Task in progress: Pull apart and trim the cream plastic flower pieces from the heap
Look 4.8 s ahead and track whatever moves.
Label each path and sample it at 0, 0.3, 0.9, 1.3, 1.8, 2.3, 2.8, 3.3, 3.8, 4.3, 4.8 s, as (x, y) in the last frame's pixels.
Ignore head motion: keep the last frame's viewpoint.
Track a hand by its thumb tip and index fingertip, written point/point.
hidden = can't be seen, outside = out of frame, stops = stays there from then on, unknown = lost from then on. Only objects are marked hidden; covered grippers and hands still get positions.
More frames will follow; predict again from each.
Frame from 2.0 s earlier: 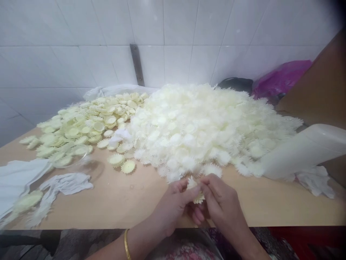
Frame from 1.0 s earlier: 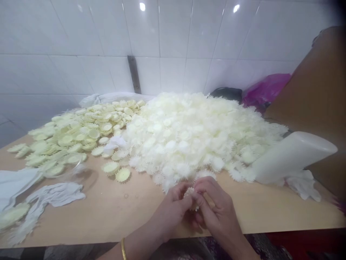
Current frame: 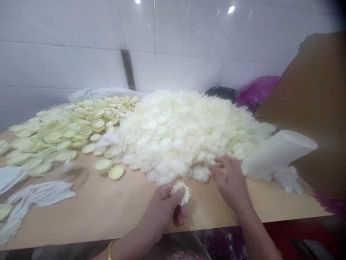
stack of cream flower pieces: (181, 193) (182, 194) (182, 190) (183, 193) (180, 192) (180, 190) (179, 196) (180, 190) (184, 191) (182, 210) (183, 198)
thin cream flower piece: hidden hidden hidden (189, 180) (221, 161) hidden hidden hidden hidden hidden hidden
thin cream flower piece: hidden hidden hidden hidden hidden hidden hidden (182, 179) (185, 184) (230, 165) (217, 170)
left hand: (187, 185)/(184, 201) (188, 184)/(187, 201) (190, 187)/(189, 191) (193, 190)/(191, 197) (185, 188)/(183, 200) (187, 186)/(183, 198) (190, 184)/(186, 200) (188, 186)/(185, 195) (190, 185)/(188, 198) (191, 198)/(184, 216) (191, 191)/(186, 204)
right hand: (212, 164)/(214, 161) (200, 181)/(200, 180) (192, 178)/(191, 193) (191, 179)/(193, 192) (224, 159)/(224, 173) (216, 170)/(215, 162) (187, 196)/(186, 196) (188, 179)/(189, 193) (188, 183)/(191, 197) (230, 160)/(229, 174) (218, 169)/(220, 175)

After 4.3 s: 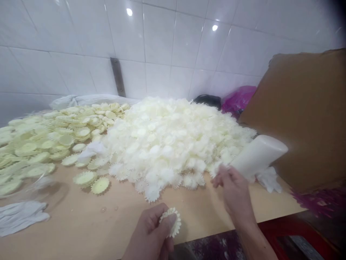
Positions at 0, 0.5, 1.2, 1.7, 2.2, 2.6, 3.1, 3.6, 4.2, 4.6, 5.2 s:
stack of cream flower pieces: (171, 222) (172, 208) (168, 207) (175, 204) (171, 211) (173, 207) (175, 213) (173, 203) (169, 208) (175, 207) (176, 206)
thin cream flower piece: (216, 170) (204, 177) hidden hidden hidden hidden hidden hidden hidden hidden hidden
thin cream flower piece: hidden hidden hidden (178, 196) (224, 172) hidden hidden hidden hidden hidden hidden
thin cream flower piece: hidden hidden hidden hidden hidden hidden hidden (178, 195) (222, 179) hidden hidden
left hand: (179, 208)/(172, 228) (179, 201)/(175, 215) (175, 195)/(174, 209) (180, 201)/(182, 207) (179, 205)/(176, 217) (179, 198)/(178, 215) (178, 192)/(179, 216) (180, 199)/(183, 206) (180, 203)/(175, 213) (180, 199)/(178, 213) (179, 196)/(181, 210)
right hand: (216, 166)/(215, 179) (205, 175)/(207, 181) (179, 207)/(179, 203) (182, 199)/(180, 203) (228, 171)/(226, 175) (204, 186)/(200, 182) (176, 211)/(179, 211) (181, 197)/(183, 208) (220, 178)/(220, 189) (205, 189)/(203, 180) (183, 201)/(181, 205)

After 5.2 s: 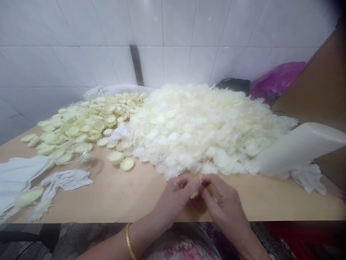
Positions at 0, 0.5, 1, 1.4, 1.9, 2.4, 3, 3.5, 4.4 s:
stack of cream flower pieces: (195, 188) (198, 187) (197, 188) (197, 191) (194, 183) (195, 182) (189, 181) (190, 178) (196, 167)
thin cream flower piece: hidden (201, 183) (255, 162) hidden hidden hidden hidden hidden hidden
left hand: (200, 180)/(201, 193) (203, 185)/(196, 191) (197, 186)/(191, 191) (199, 186)/(197, 192) (202, 186)/(199, 190) (200, 183)/(201, 184) (195, 177)/(183, 187) (194, 169)/(191, 183) (198, 162)/(197, 170)
right hand: (202, 185)/(200, 189) (195, 189)/(194, 185) (248, 164)/(250, 161) (202, 185)/(202, 195) (200, 178)/(202, 184) (203, 178)/(205, 190) (198, 183)/(199, 184) (195, 181)/(196, 187) (204, 170)/(201, 178)

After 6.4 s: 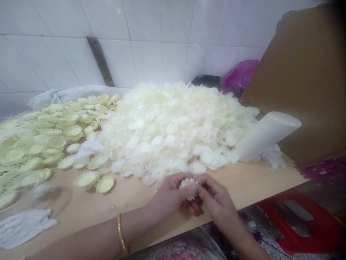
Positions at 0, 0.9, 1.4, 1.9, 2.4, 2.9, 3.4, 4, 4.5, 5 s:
thin cream flower piece: hidden (207, 177) (200, 179) (195, 183) (207, 175) hidden hidden hidden hidden hidden
left hand: (202, 185)/(204, 186) (200, 189)/(200, 187) (201, 183)/(203, 194) (198, 185)/(200, 191) (201, 190)/(204, 188) (198, 183)/(198, 193) (203, 189)/(204, 194) (203, 193)/(201, 188) (199, 188)/(197, 197) unknown
right hand: (196, 183)/(198, 194) (214, 169)/(214, 176) (205, 180)/(204, 186) (206, 182)/(201, 178) (213, 169)/(213, 169) (195, 192)/(193, 190) (199, 185)/(195, 192) (195, 189)/(192, 193) (232, 159)/(229, 163) (196, 191)/(201, 197)

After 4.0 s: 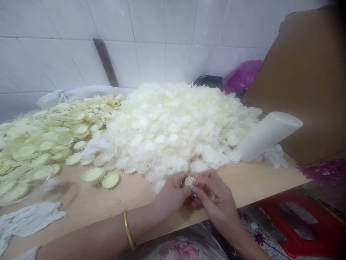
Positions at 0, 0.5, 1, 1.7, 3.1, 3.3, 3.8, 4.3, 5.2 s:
stack of cream flower pieces: (190, 183) (192, 187) (190, 185) (195, 184) (198, 187) (196, 188) (197, 188) (197, 185) (196, 180)
thin cream flower piece: hidden hidden hidden hidden (203, 175) (243, 160) hidden hidden hidden
left hand: (205, 189)/(202, 185) (201, 185)/(198, 194) unknown
right hand: (197, 186)/(194, 190) (233, 157)/(230, 161) (198, 188)/(203, 193) (200, 184)/(204, 194) (215, 173)/(214, 184) (246, 161)/(244, 167) (209, 182)/(209, 185) (200, 183)/(202, 194) (220, 171)/(222, 175)

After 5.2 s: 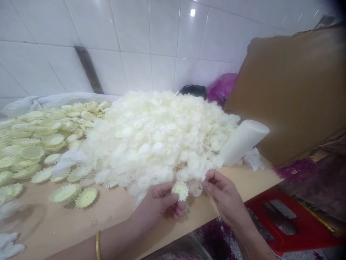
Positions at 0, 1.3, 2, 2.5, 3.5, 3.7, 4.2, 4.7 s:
stack of cream flower pieces: (180, 191) (178, 194) (181, 192) (181, 191) (175, 194) (173, 191) (167, 181) (159, 170)
left hand: (182, 193)/(184, 201) (183, 197)/(187, 205) (182, 195)/(186, 204) (181, 186)/(181, 203) (182, 192)/(181, 199) (179, 189)/(179, 199) (172, 176)/(173, 188) (164, 167)/(164, 175)
right hand: (202, 180)/(205, 184) (183, 197)/(182, 198) (187, 191)/(186, 202) (187, 189)/(184, 196) (201, 180)/(198, 185) (195, 198)/(189, 182) (172, 177)/(170, 170) (169, 167)/(171, 164)

